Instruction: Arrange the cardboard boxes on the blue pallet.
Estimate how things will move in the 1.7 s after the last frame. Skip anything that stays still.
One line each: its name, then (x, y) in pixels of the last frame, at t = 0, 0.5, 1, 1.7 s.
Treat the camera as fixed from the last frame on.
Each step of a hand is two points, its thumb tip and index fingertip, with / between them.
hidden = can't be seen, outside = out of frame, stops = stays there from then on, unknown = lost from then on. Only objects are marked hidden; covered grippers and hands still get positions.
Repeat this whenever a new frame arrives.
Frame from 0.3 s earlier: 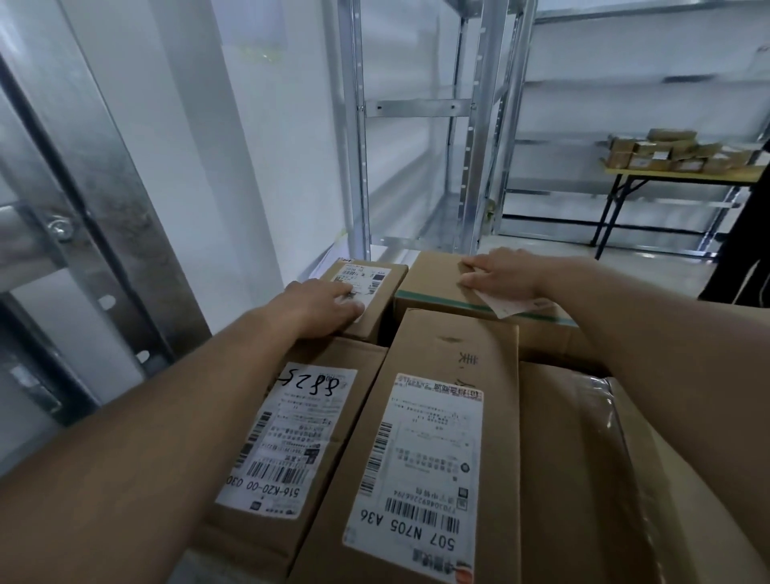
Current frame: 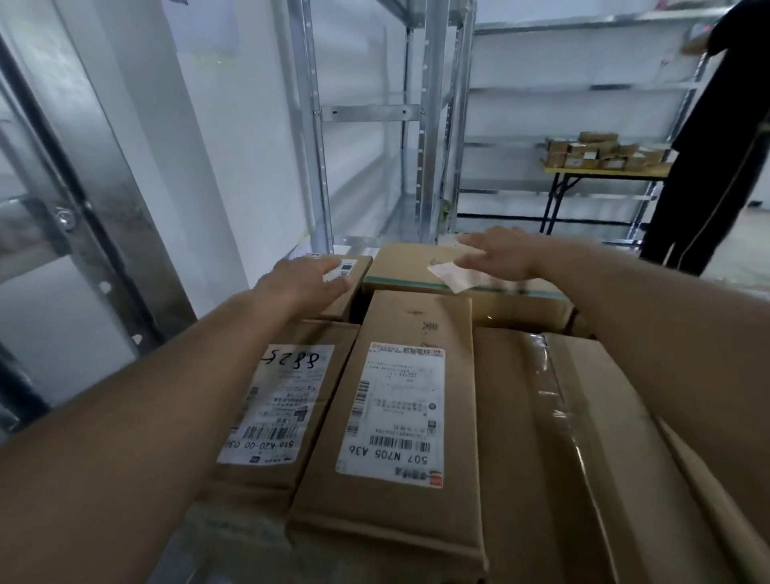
left hand: (350, 275)/(340, 255) (505, 272)/(488, 240) (681, 280)/(649, 248) (704, 304)/(673, 272)
right hand: (452, 258)/(456, 234) (636, 273)/(633, 245) (760, 290)/(749, 263) (759, 308)/(743, 280)

